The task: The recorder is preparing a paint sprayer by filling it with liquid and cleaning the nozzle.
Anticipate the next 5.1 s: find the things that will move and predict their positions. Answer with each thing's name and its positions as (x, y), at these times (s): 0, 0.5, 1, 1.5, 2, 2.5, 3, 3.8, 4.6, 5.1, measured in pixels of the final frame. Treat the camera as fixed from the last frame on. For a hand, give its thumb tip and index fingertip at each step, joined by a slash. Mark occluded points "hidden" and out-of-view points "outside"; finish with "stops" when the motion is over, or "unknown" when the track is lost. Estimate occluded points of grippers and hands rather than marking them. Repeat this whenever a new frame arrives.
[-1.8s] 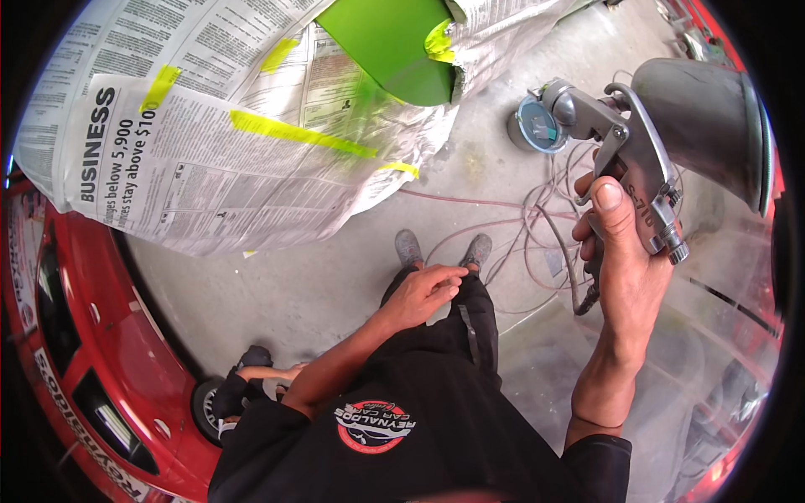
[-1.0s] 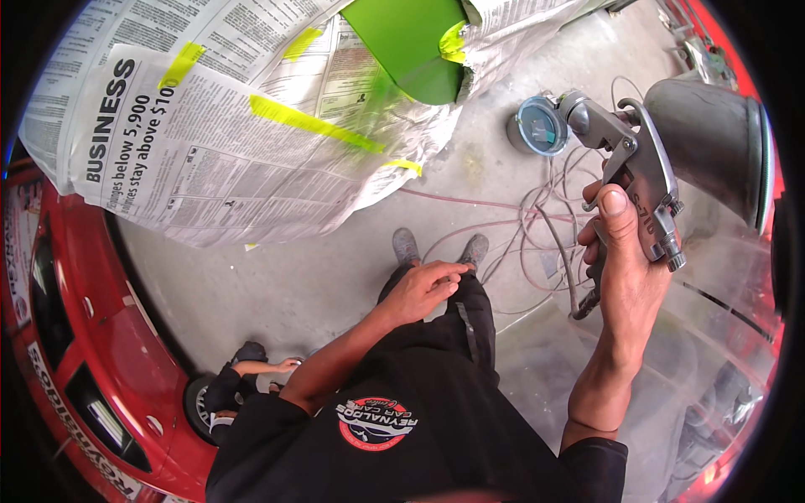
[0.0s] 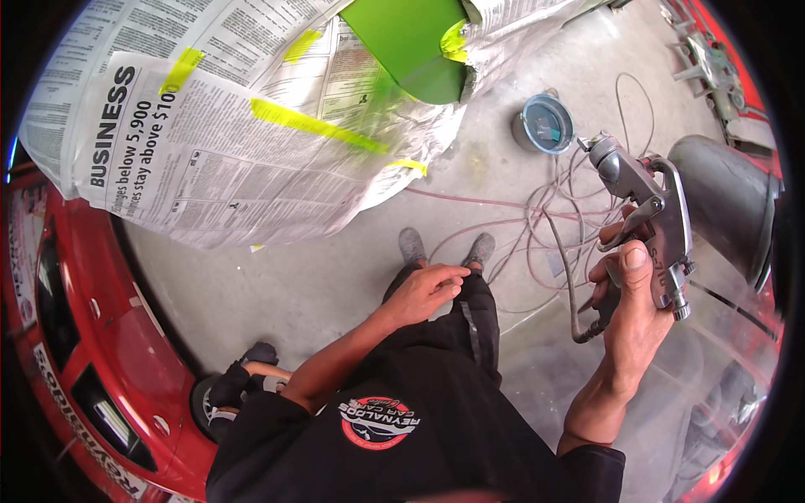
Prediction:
silver paint spray gun with metal cup and air hose: (673, 219) (652, 231) (661, 264) (640, 283) (689, 225) (727, 169) (724, 99) hidden hidden hidden
left hand: (455, 288)/(466, 273) (459, 288)/(469, 273) (472, 282)/(480, 269) (419, 242)/(410, 240) (553, 162)/(534, 160) (672, 57)/(668, 57) (632, 36)/(626, 34) unknown
right hand: (635, 235)/(628, 210) (626, 295)/(600, 231) (629, 283)/(626, 270) (629, 284)/(628, 289) (684, 222)/(679, 233) (723, 165)/(723, 173) (720, 95)/(719, 98) unknown

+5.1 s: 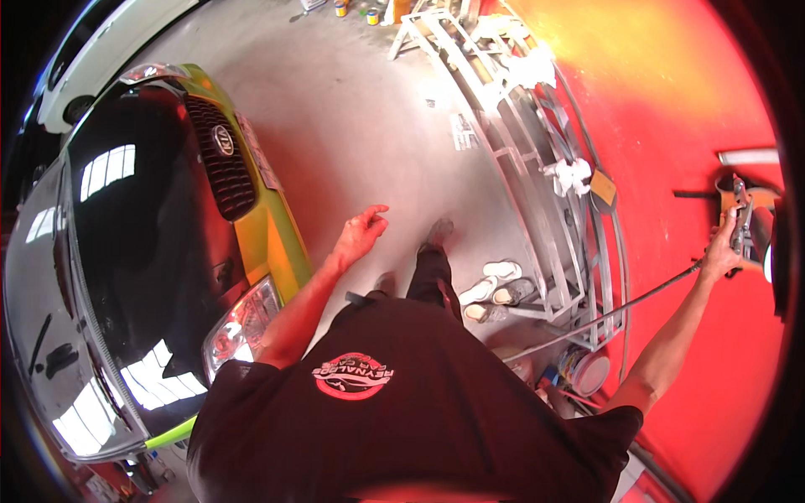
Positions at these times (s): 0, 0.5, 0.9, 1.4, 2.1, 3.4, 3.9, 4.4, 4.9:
silver paint spray gun with metal cup and air hose: (748, 220) (704, 57) outside (444, 3) outside (390, 47) stops
left hand: (383, 225)/(383, 212) (357, 153)/(353, 147) (319, 84)/(318, 85) (327, 18)/(326, 19) outside (321, 31)/(322, 36) (322, 22)/(326, 25) (316, 1)/(319, 4) outside
right hand: (730, 206)/(725, 212) (682, 38)/(681, 46) outside (425, 9)/(430, 11) (382, 1)/(391, 1) (379, 54)/(384, 62) (377, 58)/(384, 63) (355, 57)/(360, 64) (311, 41)/(312, 51)

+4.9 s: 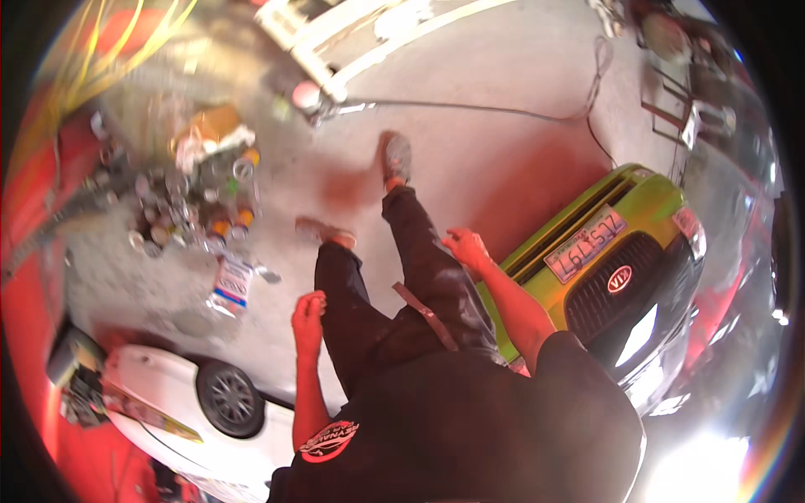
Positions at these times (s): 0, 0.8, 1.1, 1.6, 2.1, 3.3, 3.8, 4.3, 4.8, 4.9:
left hand: (317, 298)/(323, 292) (518, 142)/(495, 147) (533, 76)/(522, 67) (604, 62)/(595, 53) (703, 88)/(700, 85) (705, 141)/(702, 136) (704, 204)/(702, 203) (700, 191)/(698, 186) (691, 227)/(691, 225) (691, 245)/(690, 245)
right hand: (443, 240)/(450, 229) (488, 287)/(485, 287) (533, 260)/(526, 259) (640, 218)/(632, 216) (692, 192)/(685, 192) (704, 221)/(699, 223) (681, 222)/(677, 222) (676, 263)/(671, 263) stops

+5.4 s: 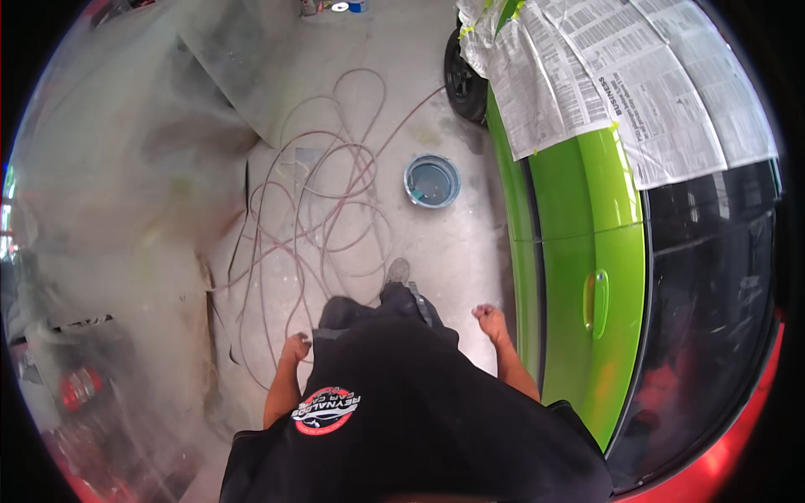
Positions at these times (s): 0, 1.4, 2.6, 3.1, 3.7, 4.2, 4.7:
left hand: (310, 342)/(306, 336) (270, 125)/(269, 127) (351, 19)/(352, 23) outside outside/(401, 1) (387, 6)/(388, 9) (407, 0)/(408, 4)
right hand: (473, 310)/(478, 309) (413, 182)/(419, 190) (416, 80)/(416, 90) (396, 40)/(396, 50) (343, 58)/(339, 68) (406, 46)/(399, 54) (489, 28)/(486, 37)

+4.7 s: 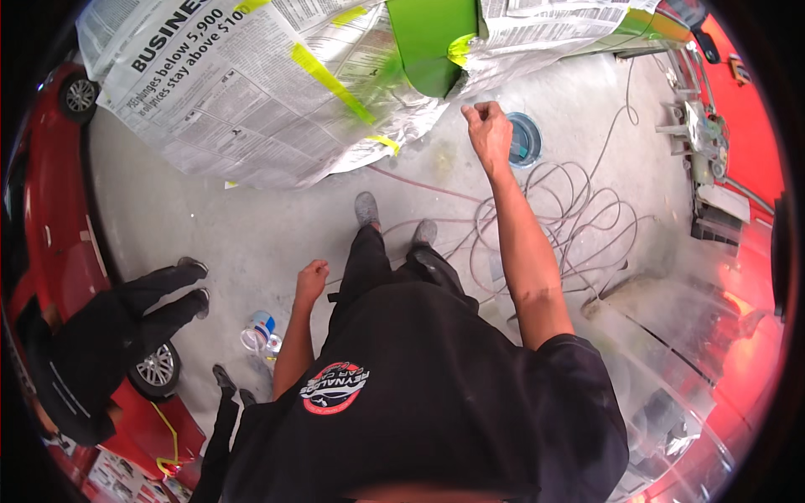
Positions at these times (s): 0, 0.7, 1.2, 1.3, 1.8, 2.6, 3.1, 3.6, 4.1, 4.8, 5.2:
left hand: (326, 267)/(325, 263) (310, 286)/(310, 285) (334, 263)/(322, 277) (348, 252)/(336, 269) (455, 246)/(450, 240) (539, 167)/(532, 160) (585, 143)/(580, 142) (639, 134)/(633, 130) (675, 120)/(673, 118) (665, 118)/(661, 115) (687, 90)/(685, 89)
right hand: (466, 110)/(479, 113) (453, 112)/(468, 116) (474, 308)/(480, 312) (481, 321)/(483, 326) (525, 322)/(522, 327) (582, 286)/(578, 292) (606, 267)/(602, 274) (664, 211)/(661, 217) (681, 168)/(679, 175) (692, 176)/(689, 179) (695, 156)/(693, 158)

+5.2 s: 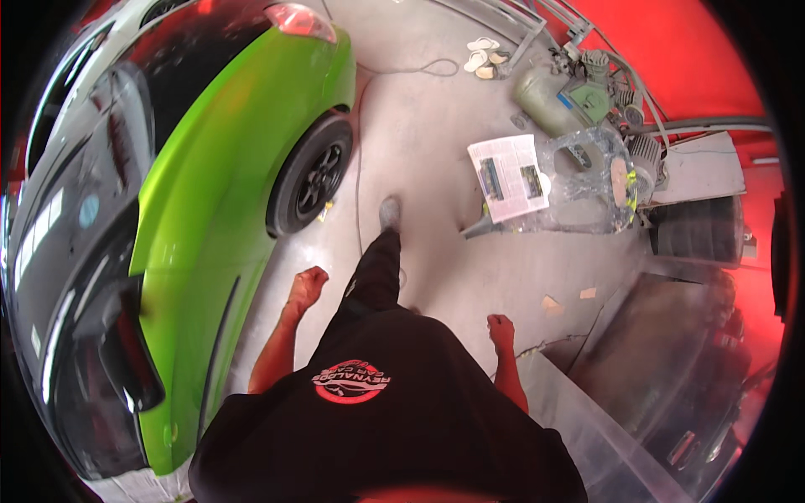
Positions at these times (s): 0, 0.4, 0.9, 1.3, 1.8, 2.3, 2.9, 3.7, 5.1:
left hand: (326, 275)/(325, 275) (404, 59)/(393, 76) outside (377, 42)/(371, 46) outside/(340, 3) outside outside outside outside
right hand: (489, 317)/(490, 318) (488, 260)/(491, 276) (517, 144)/(517, 149) (523, 76)/(524, 82) (480, 31)/(483, 37) (460, 3)/(466, 6) outside outside outside

